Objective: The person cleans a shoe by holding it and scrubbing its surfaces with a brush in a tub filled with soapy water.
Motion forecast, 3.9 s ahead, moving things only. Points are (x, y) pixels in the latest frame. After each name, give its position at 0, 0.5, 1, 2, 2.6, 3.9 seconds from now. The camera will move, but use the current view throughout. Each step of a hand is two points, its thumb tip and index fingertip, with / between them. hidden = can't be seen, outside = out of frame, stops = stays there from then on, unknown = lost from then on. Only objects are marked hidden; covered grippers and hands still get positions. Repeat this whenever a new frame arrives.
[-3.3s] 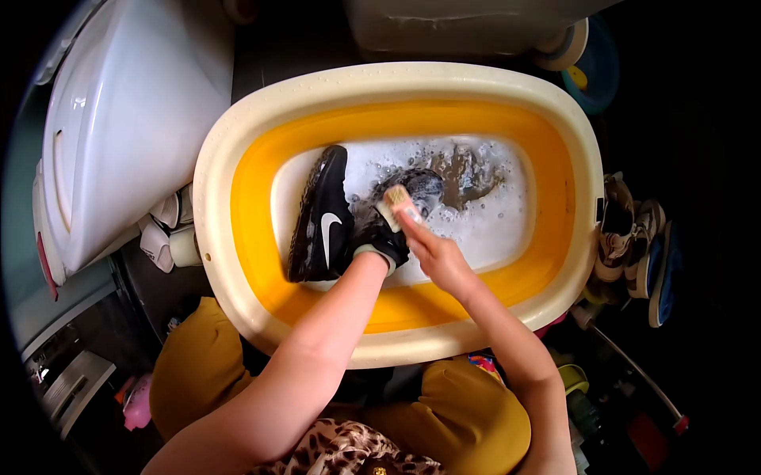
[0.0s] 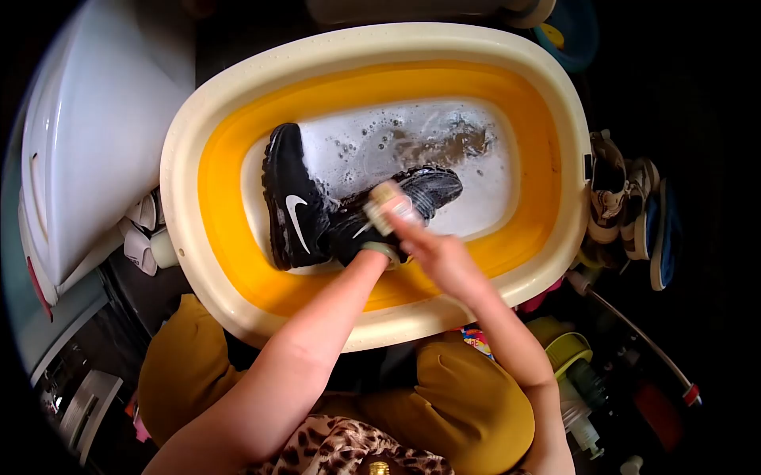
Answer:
black sneaker with white swoosh: hidden hidden (389, 209) (397, 208) (390, 200) (388, 180)
pink scrub brush: (390, 208) (378, 217) (443, 185) (381, 195) (473, 145) (379, 198)
right hand: (398, 228)/(384, 201) (390, 238)/(373, 212) (440, 200)/(429, 172) (388, 210)/(372, 184) (470, 148)/(475, 134) (396, 219)/(378, 194)

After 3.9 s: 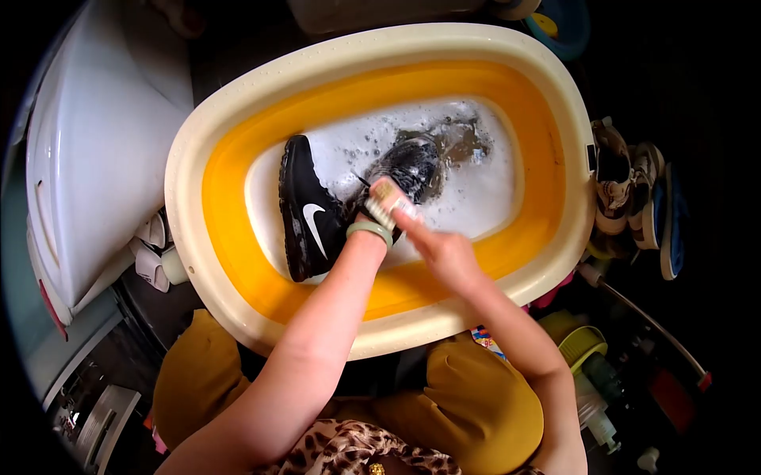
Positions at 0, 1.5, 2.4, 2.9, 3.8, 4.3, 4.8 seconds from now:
black sneaker with white swoosh: (397, 184) (393, 181) (388, 182) (382, 177) (395, 188) (389, 204) (378, 206)
pink scrub brush: (390, 203) (478, 130) (405, 172) (392, 147) (445, 175) (388, 214) (403, 169)
left hand: (402, 143)/(416, 134) (403, 145)/(411, 127) (393, 154)/(393, 144) (394, 150)/(393, 130) (410, 149)/(415, 128) (394, 154)/(403, 150) (372, 165)/(379, 162)
right hand: (408, 223)/(389, 199) (475, 139)/(469, 115) (417, 192)/(398, 166) (403, 165)/(386, 142) (448, 185)/(440, 151) (419, 214)/(398, 191) (420, 192)/(397, 168)

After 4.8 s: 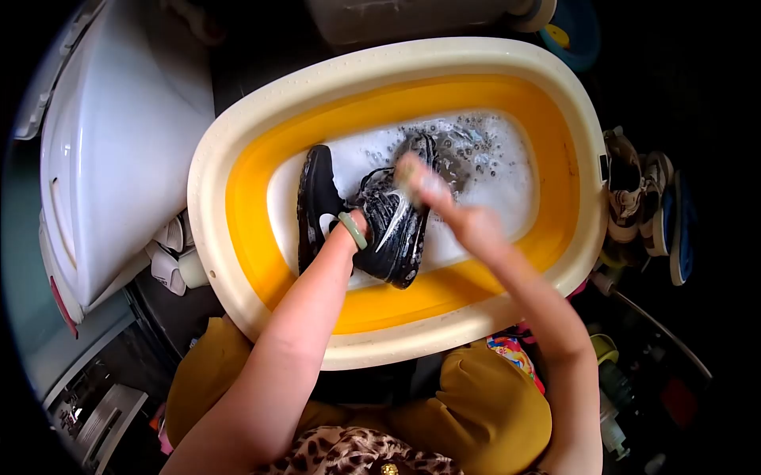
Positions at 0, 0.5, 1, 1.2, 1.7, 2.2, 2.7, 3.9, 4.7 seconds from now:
black sneaker with white swoosh: (395, 216) (399, 212) (395, 214) (396, 206) (412, 216) (408, 220) (403, 220) (418, 219) (415, 218)
pink scrub brush: (420, 179) (420, 144) (409, 168) (393, 236) (462, 197) (447, 145) (444, 167) (493, 173) (454, 149)
left hand: (389, 175)/(395, 172) (385, 177)/(388, 174) (386, 179)/(389, 176) (389, 180)/(394, 177) (385, 196)/(387, 193) (394, 194)/(397, 191) (389, 191)/(392, 188) (414, 193)/(419, 190) (410, 189)/(416, 186)
right hand: (436, 202)/(414, 179) (425, 169)/(411, 147) (412, 190)/(399, 165) (415, 240)/(393, 218) (460, 199)/(455, 178) (450, 166)/(443, 141) (448, 191)/(439, 164) (486, 182)/(480, 160) (462, 141)/(450, 127)

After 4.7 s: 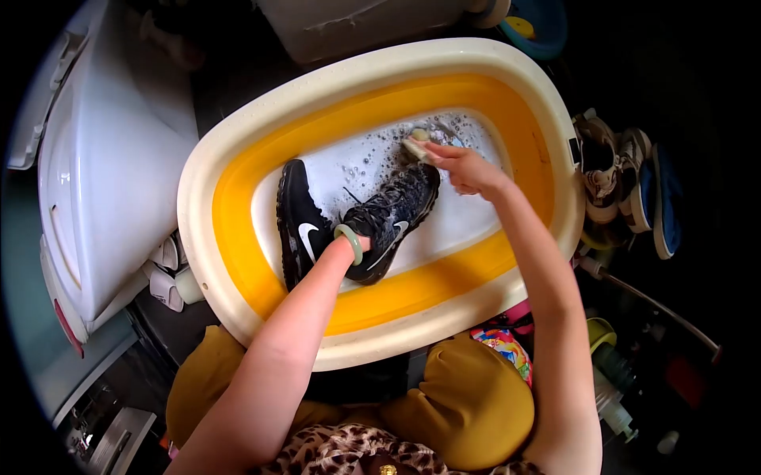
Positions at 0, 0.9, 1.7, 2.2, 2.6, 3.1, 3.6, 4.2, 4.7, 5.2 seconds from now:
black sneaker with white swoosh: (392, 218) (366, 210) (372, 207) (369, 205) (376, 207) (394, 205) (379, 201) (376, 205) (378, 198) (382, 202)
pink scrub brush: (421, 148) (388, 232) (368, 218) (369, 240) (372, 230) (461, 150) (395, 170) (387, 178) (475, 149) (428, 165)
left hand: (385, 191)/(392, 188) (374, 173)/(384, 170) (366, 166)/(377, 161) (365, 224)/(381, 222) (371, 185)/(381, 177) (377, 190)/(375, 179) (381, 169)/(378, 157) (385, 175)/(383, 164) (380, 159)/(389, 135) (393, 174)/(398, 156)
right hand: (428, 140)/(416, 128) (414, 230)/(392, 213) (382, 231)/(362, 211) (383, 251)/(359, 231) (389, 240)/(364, 222) (449, 173)/(446, 146) (403, 186)/(388, 166) (400, 193)/(380, 171) (457, 162)/(452, 142) (430, 182)/(412, 160)

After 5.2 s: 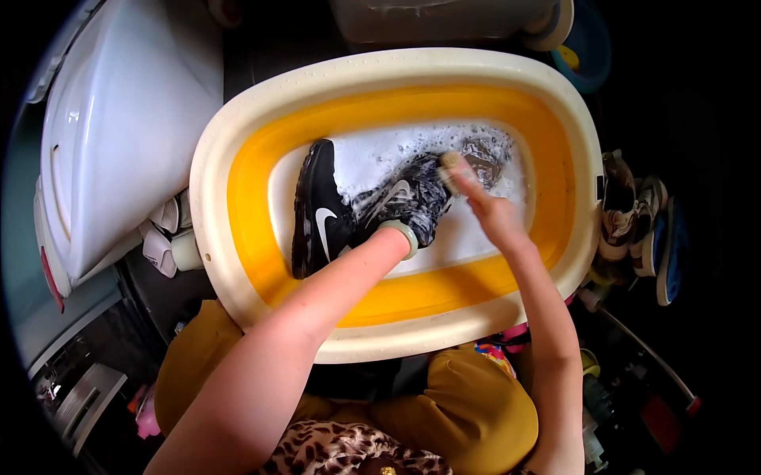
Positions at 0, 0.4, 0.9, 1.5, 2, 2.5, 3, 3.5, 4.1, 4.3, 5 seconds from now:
black sneaker with white swoosh: (402, 202) (410, 203) (408, 207) (417, 194) (424, 201) (408, 192) (414, 184) (404, 184) (408, 173) stops
pink scrub brush: (457, 173) (459, 162) (442, 174) (488, 159) (481, 174) (481, 215) (461, 222) (475, 182) (472, 194) (471, 182) (464, 195)
left hand: (419, 175)/(426, 159) (429, 174)/(435, 158) (435, 174)/(439, 161) (434, 186)/(440, 167) (442, 219)/(424, 217) (440, 172)/(454, 179) (428, 166)/(452, 176) (423, 166)/(447, 174) (438, 147)/(450, 152) (437, 143)/(454, 146) (432, 141)/(452, 145)
right hand: (454, 191)/(442, 166) (454, 172)/(443, 153) (446, 193)/(433, 166) (482, 171)/(484, 146) (481, 183)/(488, 156) (483, 230)/(490, 204) (456, 234)/(456, 205) (472, 196)/(472, 171) (470, 211)/(474, 182) (467, 200)/(472, 172) (462, 211)/(464, 182)

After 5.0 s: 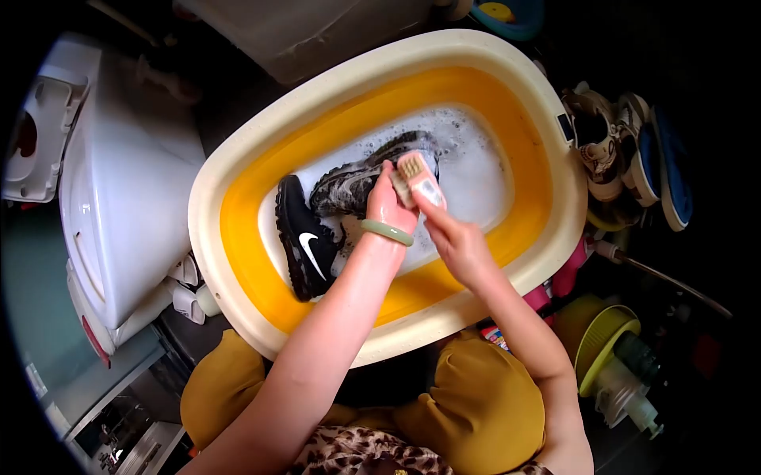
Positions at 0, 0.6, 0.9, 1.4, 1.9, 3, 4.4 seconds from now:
black sneaker with white swoosh: (366, 180) (376, 165) (404, 169) (388, 166) (372, 167) (321, 192) (317, 205)
pink scrub brush: (417, 180) (450, 171) (436, 119) (379, 208) (368, 176) (375, 184) (426, 165)
left hand: (377, 141)/(400, 138) (361, 138)/(376, 127) (362, 139)/(383, 129) (347, 155)/(369, 142) (332, 167)/(351, 151) (251, 182)/(278, 159) (242, 204)/(273, 177)
right hand: (422, 196)/(412, 168) (440, 203)/(437, 174) (428, 174)/(415, 139) (402, 224)/(371, 197) (387, 202)/(362, 175) (381, 204)/(360, 181) (429, 174)/(419, 154)

